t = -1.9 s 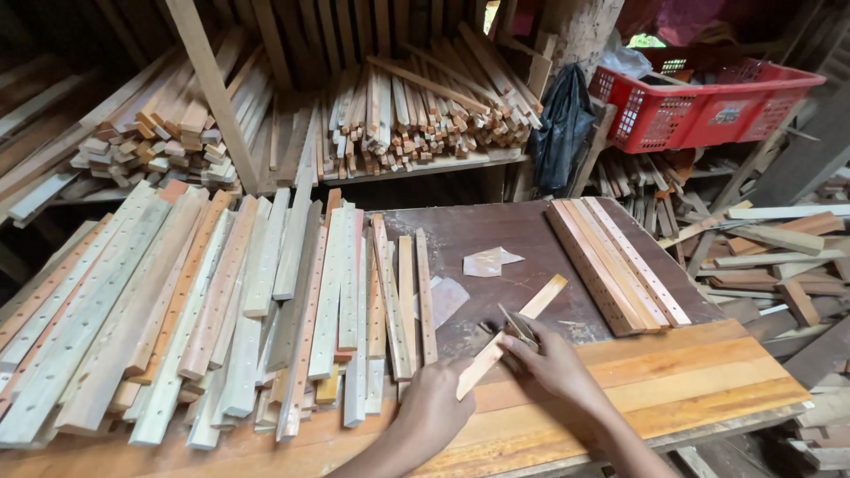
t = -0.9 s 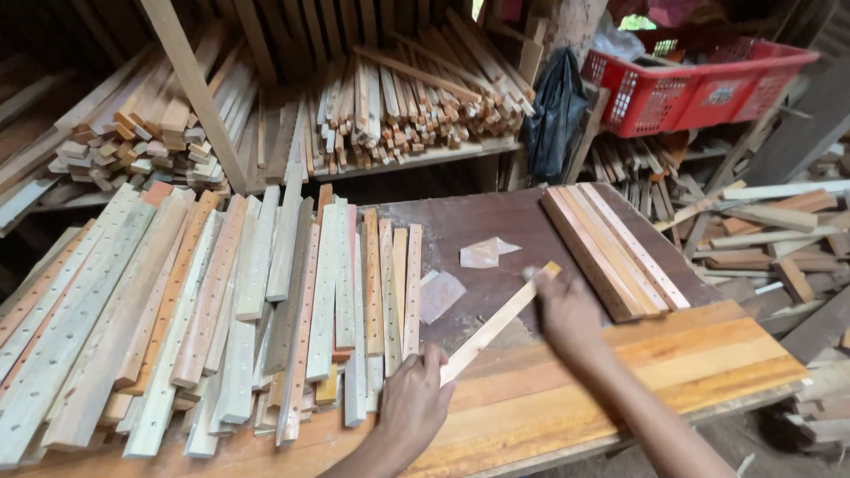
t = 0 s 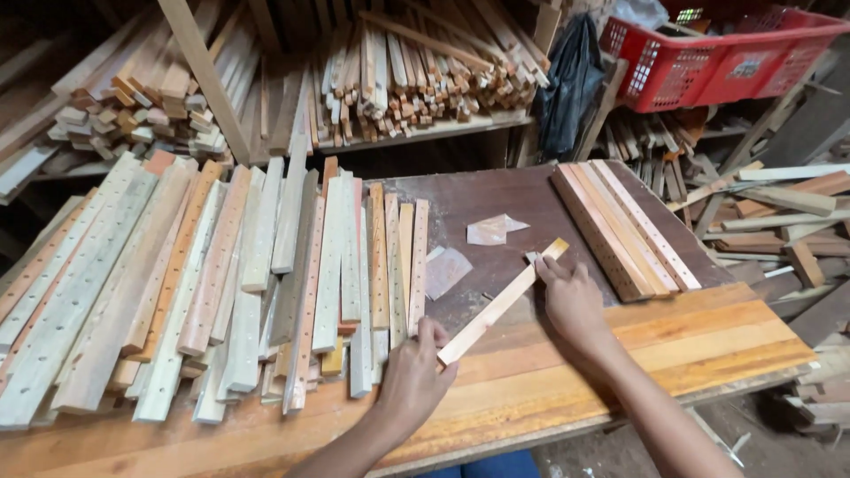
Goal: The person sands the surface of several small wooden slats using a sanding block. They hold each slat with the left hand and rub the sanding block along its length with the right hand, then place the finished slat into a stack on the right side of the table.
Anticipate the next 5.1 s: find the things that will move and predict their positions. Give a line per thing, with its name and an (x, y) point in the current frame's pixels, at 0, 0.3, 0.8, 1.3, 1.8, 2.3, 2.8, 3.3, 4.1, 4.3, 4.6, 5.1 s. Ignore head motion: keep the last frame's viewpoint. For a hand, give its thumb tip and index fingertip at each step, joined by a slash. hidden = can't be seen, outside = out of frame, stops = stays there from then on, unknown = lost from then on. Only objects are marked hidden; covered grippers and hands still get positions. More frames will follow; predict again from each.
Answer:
brown folded sandpaper: (535, 260) (471, 321) (555, 243) (538, 259) (457, 344) (464, 339) (469, 336) (561, 248) (522, 283) (462, 352) (452, 343) (461, 340)
left hand: (446, 362)/(438, 341) (449, 368)/(435, 309) (443, 370)/(442, 317) (441, 379)/(446, 322) (445, 380)/(427, 297) (444, 379)/(436, 297) (446, 374)/(443, 321) (445, 368)/(459, 337) (450, 368)/(442, 339) (446, 370)/(440, 334) (443, 371)/(441, 324) (454, 366)/(444, 323)
right hand: (556, 286)/(539, 261) (487, 340)/(476, 329) (579, 272)/(556, 246) (551, 274)/(531, 255) (481, 378)/(464, 348) (493, 374)/(470, 344) (503, 361)/(468, 338) (596, 282)/(565, 250) (535, 287)/(510, 299) (499, 376)/(463, 356) (492, 392)/(456, 353) (497, 378)/(471, 357)

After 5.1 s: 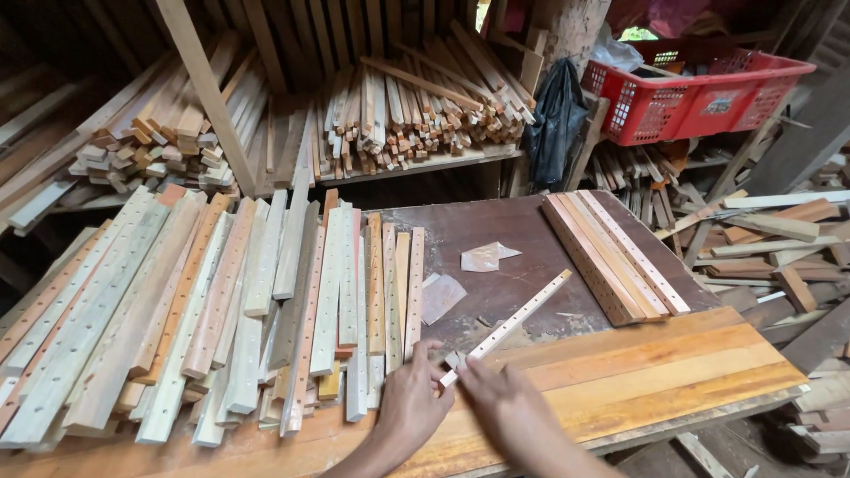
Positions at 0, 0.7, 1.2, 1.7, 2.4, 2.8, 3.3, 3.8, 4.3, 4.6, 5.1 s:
pale wooden slat with holes and a yellowish tip: (507, 327) (505, 331) (506, 333) (503, 339) (504, 336) (504, 338) (502, 335) (503, 337) (503, 340) (501, 345) (510, 340)
brown folded sandpaper: (454, 361) (542, 281) (534, 299) (458, 360) (570, 283) (503, 326) (532, 297) (560, 290) (561, 278) (565, 293) (498, 328)
left hand: (449, 388)/(438, 345) (443, 392)/(438, 339) (431, 384)/(444, 374) (439, 396)/(425, 376) (434, 400)/(425, 378) (438, 401)/(424, 373) (433, 395)/(425, 369) (429, 398)/(431, 367) (431, 400)/(436, 371) (428, 404)/(440, 377) (436, 395)/(427, 371)
right hand: (490, 399)/(464, 378) (569, 319)/(542, 278) (562, 326)/(540, 298) (479, 394)/(465, 366) (584, 304)/(574, 293) (530, 348)/(502, 319) (550, 329)/(535, 309) (562, 313)/(557, 300) (578, 310)/(555, 284) (586, 324)/(568, 292) (526, 349)/(492, 329)

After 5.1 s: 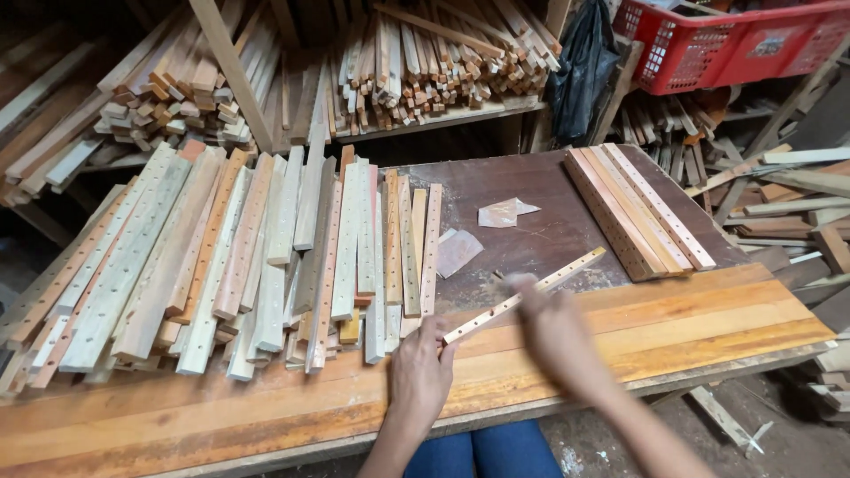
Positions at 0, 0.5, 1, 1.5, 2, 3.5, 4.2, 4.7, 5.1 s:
pale wooden slat with holes and a yellowish tip: (525, 295) (523, 296) (529, 290) (531, 285) (530, 282) (616, 226) (625, 201) stops
brown folded sandpaper: (513, 283) (512, 284) (553, 260) (572, 250) (598, 241) (637, 239) (653, 207) (653, 213) (672, 190)
left hand: (450, 346)/(442, 324) (453, 347)/(443, 336) (423, 343)/(443, 323) (457, 329)/(449, 309) (451, 323)/(450, 316) (643, 288)/(614, 263) (666, 265)/(640, 237) (659, 259)/(639, 230) (651, 251)/(639, 224)
right hand: (541, 303)/(507, 283) (533, 313)/(499, 290) (573, 282)/(541, 260) (588, 245)/(558, 246) (611, 276)/(602, 239) (629, 265)/(633, 260) (646, 229)/(639, 217) (653, 232)/(647, 213) (670, 204)/(664, 181)

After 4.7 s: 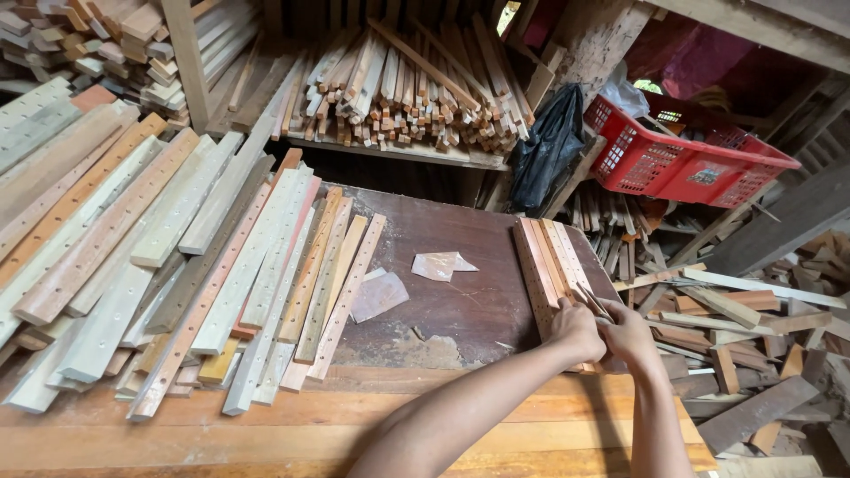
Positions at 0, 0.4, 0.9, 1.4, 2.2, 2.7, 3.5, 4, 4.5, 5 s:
pinkish wooden slat with holes: (348, 295) (348, 295) (348, 295) (336, 266) (348, 233) (399, 323) (419, 329) (412, 340) (405, 340) (412, 347)
brown folded sandpaper: (592, 301) (615, 285) (387, 273) (378, 271) (424, 269) stops
pale lilac sandpaper piece: (380, 295) (380, 295) hidden hidden (385, 280) (460, 284) (492, 300) (455, 311) (493, 301) (461, 316)
left hand: (591, 352)/(578, 317) (586, 344)/(579, 312) (363, 310)/(357, 303) (364, 313)/(361, 303) (365, 314)/(366, 277) (387, 360)/(401, 331) (373, 358)/(380, 343) (364, 368)/(367, 339) stops
right hand: (589, 321)/(587, 300) (611, 298)/(609, 274) (383, 292)/(384, 306) (368, 282)/(363, 287) (392, 313)/(384, 288) (479, 304)/(477, 283) (488, 327)/(487, 303) (451, 309)/(421, 329) (508, 329)/(494, 293) (451, 309)/(429, 357)

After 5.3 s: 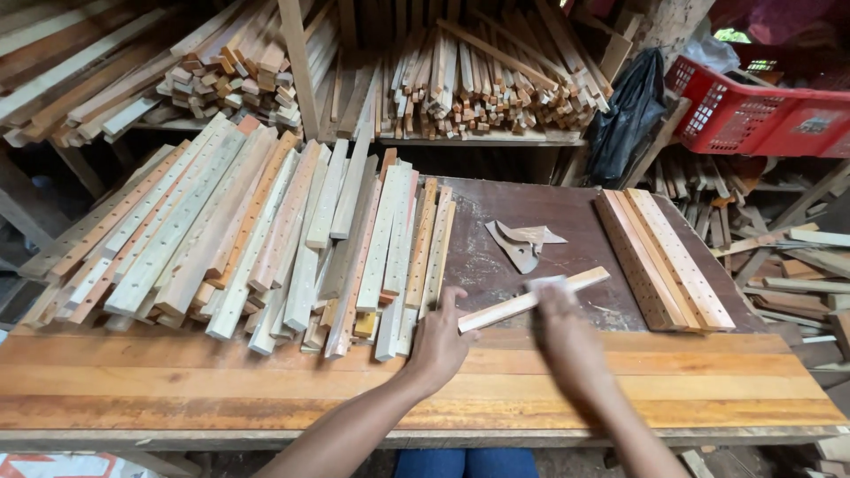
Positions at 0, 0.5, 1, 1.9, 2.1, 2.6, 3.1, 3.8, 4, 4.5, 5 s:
pale lilac sandpaper piece: (547, 285) (577, 272) (536, 292) (599, 272) (560, 277) (520, 292) (548, 278) (493, 282) (566, 277) (596, 271) (563, 271)
left hand: (474, 337)/(463, 295) (463, 338)/(461, 306) (469, 338)/(453, 303) (471, 337)/(457, 306) (466, 336)/(457, 306) (464, 333)/(456, 305) (449, 319)/(453, 296) (456, 311)/(456, 288) (452, 310)/(453, 287) (455, 309)/(463, 300) (472, 312)/(463, 297)
right hand: (548, 309)/(547, 287) (602, 301)/(573, 268) (538, 325)/(532, 290) (616, 301)/(591, 268) (562, 296)/(539, 279) (524, 338)/(506, 302) (537, 318)/(551, 283) (500, 314)/(483, 281) (555, 295)/(555, 279) (613, 304)/(591, 267) (560, 281)/(542, 300)

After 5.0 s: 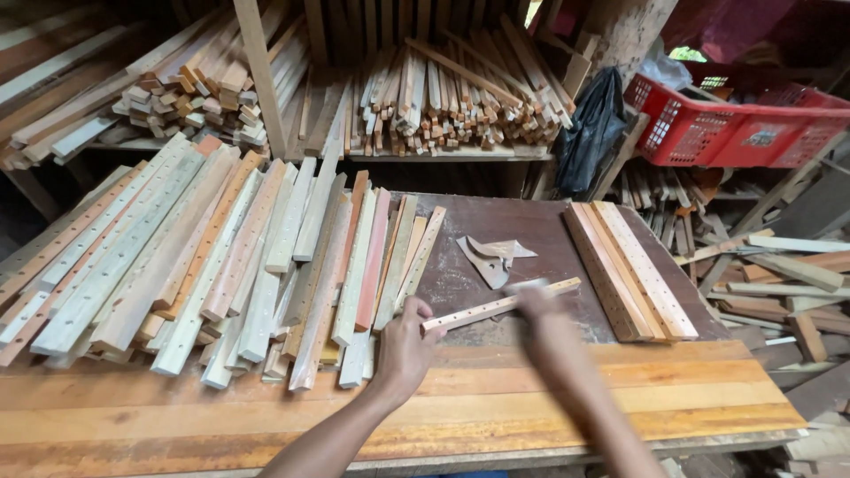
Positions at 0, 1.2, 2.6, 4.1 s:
pale lilac sandpaper piece: (527, 288) (567, 282) (545, 286) (508, 295)
left hand: (439, 332)/(430, 318) (435, 334)/(423, 316) (428, 340)/(431, 323) (417, 339)/(420, 305)
right hand: (525, 298)/(508, 318) (571, 312)/(551, 280) (557, 316)/(536, 290) (496, 324)/(484, 293)

